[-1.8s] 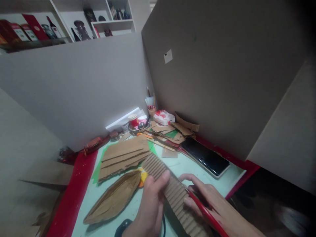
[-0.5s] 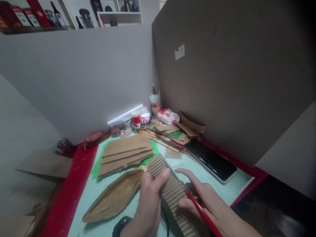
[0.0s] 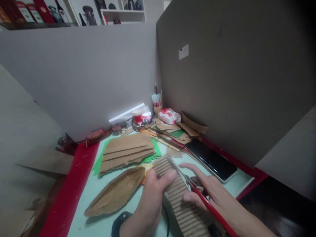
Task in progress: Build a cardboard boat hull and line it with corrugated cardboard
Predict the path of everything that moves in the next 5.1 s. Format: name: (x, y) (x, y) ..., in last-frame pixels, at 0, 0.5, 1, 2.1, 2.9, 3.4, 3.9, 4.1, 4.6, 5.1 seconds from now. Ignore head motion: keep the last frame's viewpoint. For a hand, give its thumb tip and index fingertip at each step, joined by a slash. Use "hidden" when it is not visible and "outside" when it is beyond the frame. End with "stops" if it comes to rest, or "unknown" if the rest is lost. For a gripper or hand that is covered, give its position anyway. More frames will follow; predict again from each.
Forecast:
corrugated cardboard strip: (179, 197) (177, 196) (176, 207) (165, 216) (160, 197) (129, 161) (115, 174) (123, 174) (128, 172) (125, 174)
red-handled scissors: (203, 199) (205, 197) (211, 199) (216, 202) (240, 210) (187, 185) (192, 198) (196, 197) (204, 200) (205, 203)
left hand: (177, 170)/(175, 168) (173, 165)/(175, 159) (181, 176)/(185, 169) (182, 186)/(188, 183) (165, 221)/(168, 204) (121, 172)/(120, 166) (162, 170)/(166, 186) (169, 175)/(173, 197) (172, 181)/(172, 203) (174, 186)/(173, 208)
right hand: (180, 188)/(179, 166) (185, 190)/(179, 172) (186, 191)/(180, 166) (194, 198)/(186, 166) (212, 200)/(200, 171) (171, 176)/(166, 165) (172, 205)/(173, 176) (176, 204)/(175, 173) (186, 199)/(182, 185) (182, 204)/(179, 180)

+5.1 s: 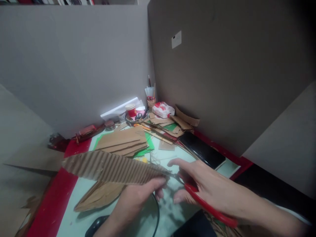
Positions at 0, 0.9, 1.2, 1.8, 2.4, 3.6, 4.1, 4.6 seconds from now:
corrugated cardboard strip: (113, 169) (131, 166) (137, 162) (146, 170) (145, 173) (121, 192) outside (88, 203)
red-handled scissors: (193, 192) (194, 197) (197, 196) (200, 201) (198, 202) (204, 188) (173, 174) (170, 164)
left hand: (163, 178)/(161, 199) (165, 177)/(170, 193) (156, 166)/(158, 174) (165, 173)/(167, 181) (163, 174)/(166, 183) (140, 196)/(143, 187) (63, 219)/(74, 217) (59, 215)/(69, 208)
right hand: (170, 195)/(169, 172) (174, 197)/(175, 186) (174, 201)/(176, 182) (176, 198)/(176, 183) (175, 201)/(172, 181) (194, 181)/(192, 173) (163, 181)/(159, 172) (115, 189)/(113, 187)

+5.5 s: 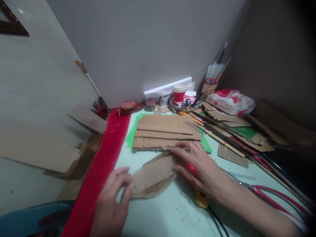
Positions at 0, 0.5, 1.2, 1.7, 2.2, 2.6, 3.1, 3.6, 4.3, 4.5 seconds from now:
corrugated cardboard strip: (153, 174) (159, 172) (162, 157) (166, 170) (190, 198) (186, 202) (187, 206) (188, 207) (192, 209) (192, 209)
cardboard boat hull: (154, 181) (157, 179) (159, 166) (164, 180) (183, 196) (182, 197) (185, 202) (184, 204) (185, 210) (185, 210)
left hand: (130, 182)/(131, 185) (138, 178)/(129, 175) (154, 147)/(140, 135) (165, 157)/(161, 146) (190, 183)/(190, 162) (193, 189)/(193, 162) (200, 188)/(200, 168) (195, 177)/(195, 164) (198, 177)/(195, 166) (197, 176)/(193, 164)
right hand: (177, 164)/(170, 155) (180, 168)/(174, 149) (179, 173)/(174, 152) (177, 189)/(167, 159) (186, 163)/(185, 167) (187, 167)/(190, 175) (187, 167)/(188, 175) (189, 168)/(192, 176) (190, 168)/(196, 179) (190, 169)/(196, 181)

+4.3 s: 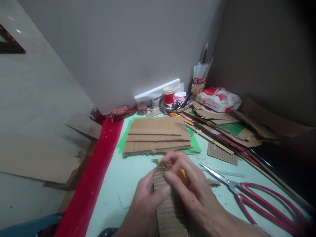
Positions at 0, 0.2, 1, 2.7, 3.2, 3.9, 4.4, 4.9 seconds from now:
corrugated cardboard strip: (169, 213) (170, 213) (174, 215) (165, 194) (162, 201) (159, 199) (155, 199) (150, 190)
cardboard boat hull: (165, 214) (166, 214) (163, 219) hidden (152, 203) (152, 207) (150, 209) (147, 207)
left hand: (176, 179)/(177, 168) (176, 178)/(176, 166) (169, 172)/(172, 163) unknown
right hand: (170, 170)/(175, 182) (171, 172)/(174, 183) (171, 169)/(166, 164) (164, 164)/(169, 164) (162, 175)/(160, 169) (163, 177)/(156, 176) (160, 183)/(151, 171) (158, 179)/(152, 172)

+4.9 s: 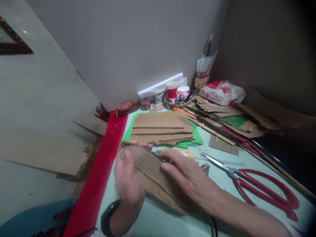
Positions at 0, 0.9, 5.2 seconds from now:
corrugated cardboard strip: (156, 172) (161, 165) (158, 181)
cardboard boat hull: (153, 186) (166, 179) (162, 185)
left hand: (128, 148)/(137, 145) (145, 154)/(148, 149) unknown
right hand: (162, 164)/(156, 159) (173, 159)/(172, 169) (172, 146)/(167, 145)

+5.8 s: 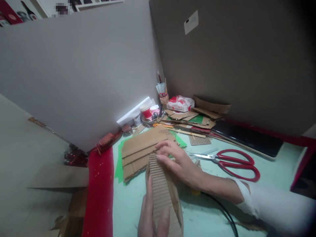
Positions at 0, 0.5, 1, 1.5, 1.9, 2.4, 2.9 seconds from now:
corrugated cardboard strip: (162, 196) (165, 200) (157, 227) (156, 220) (157, 233) (157, 231) (157, 224)
cardboard boat hull: (167, 199) (172, 204) (176, 229) (153, 228) (160, 235) (165, 232) (163, 229)
left hand: (157, 201)/(148, 180) (154, 197)/(150, 180) (150, 188)/(154, 176) (142, 181)/(156, 178) (141, 183)/(159, 192) (149, 188)/(159, 187) (144, 182)/(149, 179)
right hand: (159, 155)/(161, 162) (155, 154)/(157, 158) (151, 180)/(154, 184) (155, 175)/(162, 186) (153, 193)/(159, 201) (157, 192)/(155, 198) (154, 177)/(160, 186)

